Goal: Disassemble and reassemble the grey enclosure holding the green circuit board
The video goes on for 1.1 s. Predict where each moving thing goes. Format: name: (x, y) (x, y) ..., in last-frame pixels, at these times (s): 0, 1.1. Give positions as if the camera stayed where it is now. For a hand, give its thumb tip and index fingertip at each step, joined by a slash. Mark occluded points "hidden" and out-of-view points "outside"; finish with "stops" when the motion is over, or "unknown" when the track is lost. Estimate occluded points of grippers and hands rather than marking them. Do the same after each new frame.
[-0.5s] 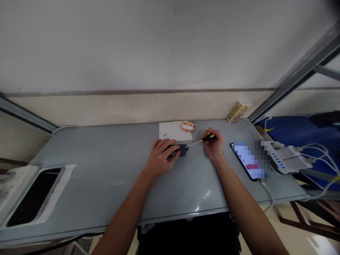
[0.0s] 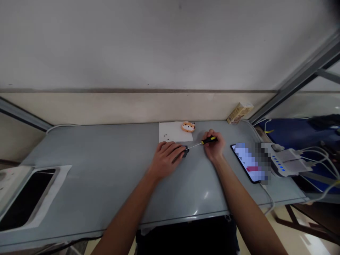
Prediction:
black and yellow screwdriver: (205, 142) (186, 140)
left hand: (181, 153)/(186, 150) (172, 152)/(177, 151)
right hand: (212, 133)/(212, 138) (191, 135)/(188, 138)

